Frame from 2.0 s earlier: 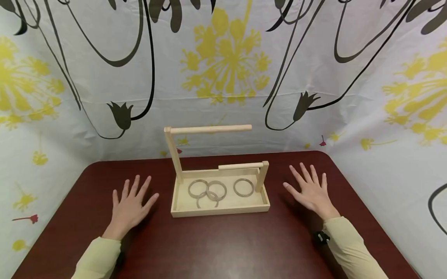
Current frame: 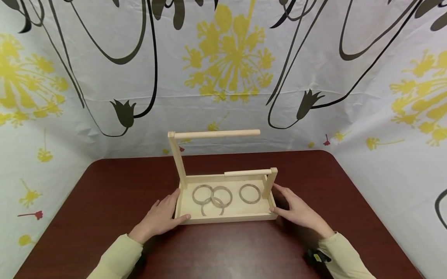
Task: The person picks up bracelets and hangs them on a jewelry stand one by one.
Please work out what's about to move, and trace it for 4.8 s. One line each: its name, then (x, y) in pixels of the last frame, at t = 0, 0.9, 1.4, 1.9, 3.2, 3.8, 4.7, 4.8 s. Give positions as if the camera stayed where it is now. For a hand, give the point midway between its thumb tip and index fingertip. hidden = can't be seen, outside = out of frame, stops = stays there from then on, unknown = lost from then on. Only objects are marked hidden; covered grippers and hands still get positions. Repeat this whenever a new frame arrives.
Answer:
translucent pale bangle bracelet: (221, 196) (221, 196) (221, 196) (221, 196) (219, 197) (211, 198) (199, 195) (198, 195)
right hand: (276, 196) (242, 197) (226, 193) (222, 194) (218, 198) (208, 198) (193, 195) (192, 194)

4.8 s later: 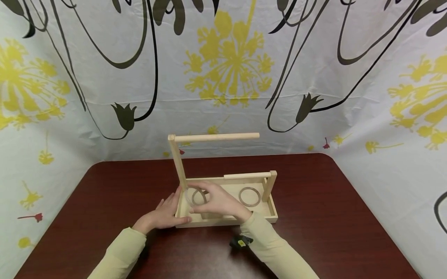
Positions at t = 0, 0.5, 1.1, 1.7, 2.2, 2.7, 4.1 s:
translucent pale bangle bracelet: (197, 197) (196, 185) (208, 167) (227, 161) (251, 160) (263, 154) (244, 142)
right hand: (192, 196) (193, 185) (207, 165) (228, 158) (251, 159) (264, 153) (245, 141)

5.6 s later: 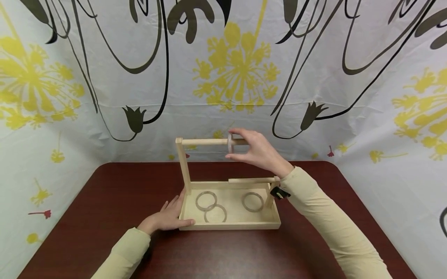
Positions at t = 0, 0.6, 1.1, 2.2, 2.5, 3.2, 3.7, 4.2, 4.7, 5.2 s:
translucent pale bangle bracelet: (230, 145) (222, 144) (216, 146) (199, 147) stops
right hand: (231, 145) (222, 144) (216, 146) (200, 147) (199, 148) (213, 146) (225, 159) (221, 182) (214, 197) (211, 200)

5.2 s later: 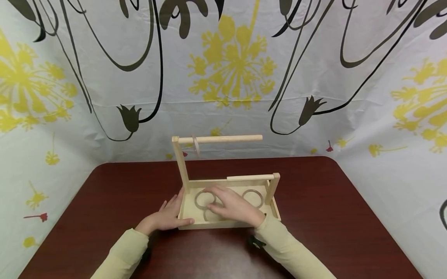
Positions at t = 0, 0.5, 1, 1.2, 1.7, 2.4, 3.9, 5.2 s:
right hand: (209, 199) (207, 196) (203, 199) (202, 199) (203, 197) (199, 205) (199, 201) (198, 197)

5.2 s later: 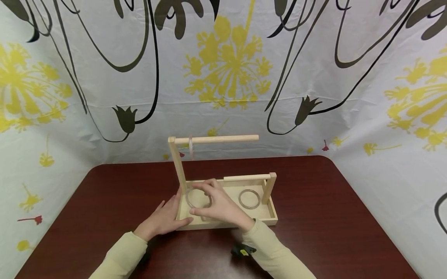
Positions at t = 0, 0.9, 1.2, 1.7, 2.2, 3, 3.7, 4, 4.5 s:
translucent pale bangle bracelet: (198, 198) (205, 197) (211, 191) (222, 181) (238, 171) (254, 155) (260, 146) (258, 143) (251, 142)
right hand: (195, 198) (201, 196) (206, 190) (220, 181) (235, 171) (252, 154) (259, 144) (258, 141) (249, 139)

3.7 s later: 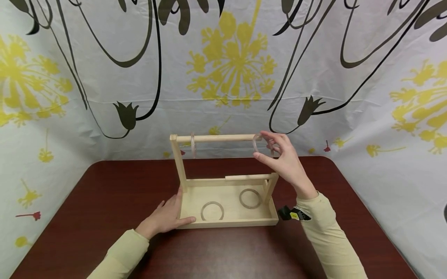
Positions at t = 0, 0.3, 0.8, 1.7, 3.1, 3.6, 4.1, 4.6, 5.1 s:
translucent pale bangle bracelet: (263, 146) (262, 143) (254, 141) (243, 143) (219, 144) stops
right hand: (262, 144) (261, 140) (252, 138) (242, 140) (219, 144) (217, 143) (218, 143) (230, 143) (250, 146)

